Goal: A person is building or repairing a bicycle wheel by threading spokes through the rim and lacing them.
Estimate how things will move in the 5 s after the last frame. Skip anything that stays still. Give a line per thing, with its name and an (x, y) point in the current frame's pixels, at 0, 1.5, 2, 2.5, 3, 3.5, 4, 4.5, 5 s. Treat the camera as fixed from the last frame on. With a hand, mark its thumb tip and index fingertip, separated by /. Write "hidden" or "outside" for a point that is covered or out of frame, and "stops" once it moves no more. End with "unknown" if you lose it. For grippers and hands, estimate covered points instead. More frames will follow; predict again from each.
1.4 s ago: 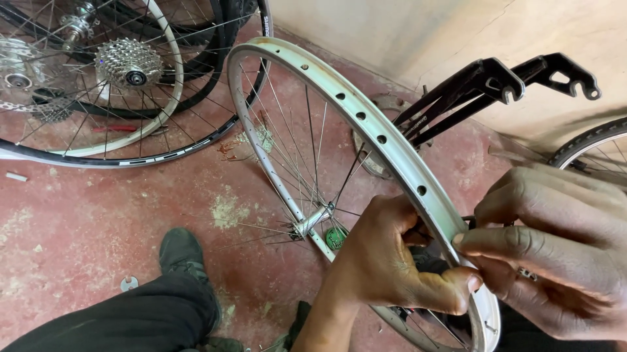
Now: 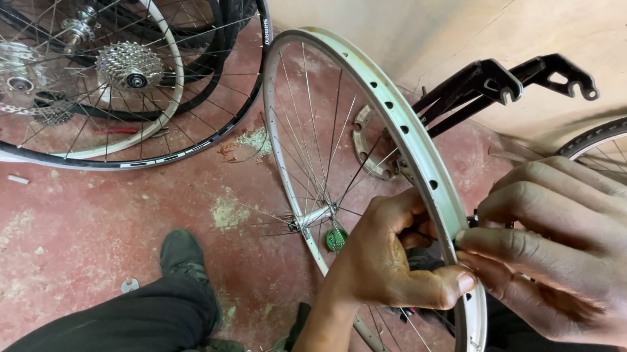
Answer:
silver bicycle wheel with loose spokes: (367, 196) (371, 197) (370, 199) (373, 196) (378, 198) (379, 195) (372, 198) (369, 197) (412, 220)
left hand: (459, 285)/(453, 244) (460, 286)/(452, 246) (460, 286)/(454, 249) (458, 273)/(453, 230) (458, 275)/(454, 236) (440, 241)/(456, 222) (443, 234)/(444, 217) (437, 221)/(440, 222) (488, 256)/(487, 185)
right hand: (457, 265)/(464, 247) (471, 258)/(475, 260) (464, 260)/(470, 258) (462, 252)/(476, 254) (473, 257)/(467, 241) (467, 248)/(479, 232) (468, 231)/(471, 218) (465, 222)/(483, 207) (526, 243)/(481, 181)

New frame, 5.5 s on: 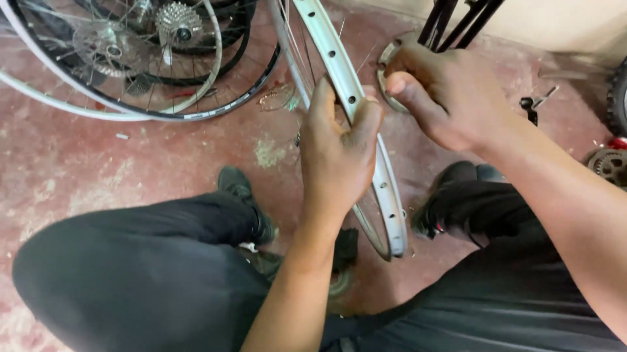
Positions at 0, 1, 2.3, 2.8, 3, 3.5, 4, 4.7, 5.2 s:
silver bicycle wheel with loose spokes: (338, 112) (323, 84) (315, 95) (332, 103) (340, 124) (340, 115) (343, 96) (326, 104) (332, 100)
left hand: (369, 109)/(367, 93) (349, 156)/(345, 116) (340, 155)/(334, 123) (364, 164)/(327, 101) (370, 159)/(334, 92) (371, 97)/(371, 86) (365, 11)/(380, 66) (359, 99)/(360, 63) (369, 127)/(377, 92)
right hand: (389, 83)/(395, 89) (341, 173)/(345, 171) (370, 144)/(368, 149) (379, 86)/(373, 87) outside/(458, 1) (404, 105)/(399, 101) (371, 89)/(370, 92) (355, 99)/(373, 114) (362, 109)/(388, 125)

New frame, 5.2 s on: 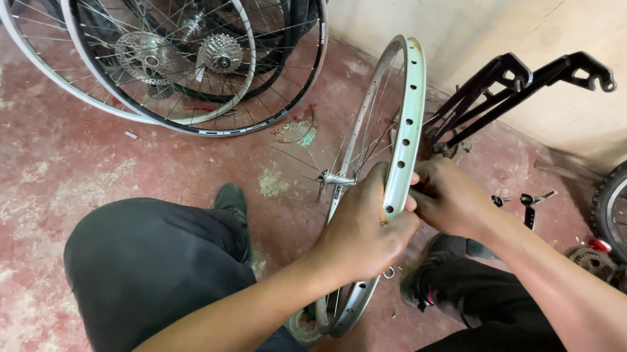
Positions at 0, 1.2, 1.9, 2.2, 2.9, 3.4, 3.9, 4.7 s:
silver bicycle wheel with loose spokes: (372, 186) (375, 176) (371, 175) (369, 175) (367, 175) (364, 176) (363, 177) (356, 175)
left hand: (406, 220)/(414, 183) (414, 204)/(390, 153) (406, 204)/(388, 150) (404, 204)/(385, 149) (402, 205)/(378, 150) (397, 208)/(380, 159) (400, 209)/(378, 160) (390, 193)/(386, 160)
right hand: (395, 189)/(417, 207) (392, 187)/(387, 190) (418, 173)/(414, 176) (410, 184)/(406, 187) (386, 182)/(381, 186) (384, 186)/(377, 189) (386, 190)/(383, 187) (414, 175)/(393, 156)

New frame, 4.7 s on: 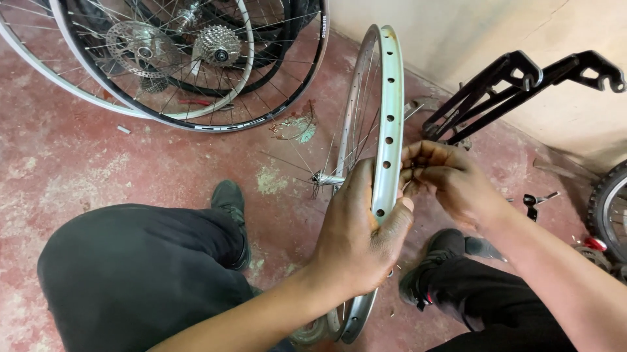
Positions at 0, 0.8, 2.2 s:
left hand: (403, 205)/(399, 169) (409, 217)/(396, 183) (409, 226)/(389, 186)
right hand: (421, 179)/(400, 159) (406, 198)/(392, 173) (425, 184)/(418, 177)

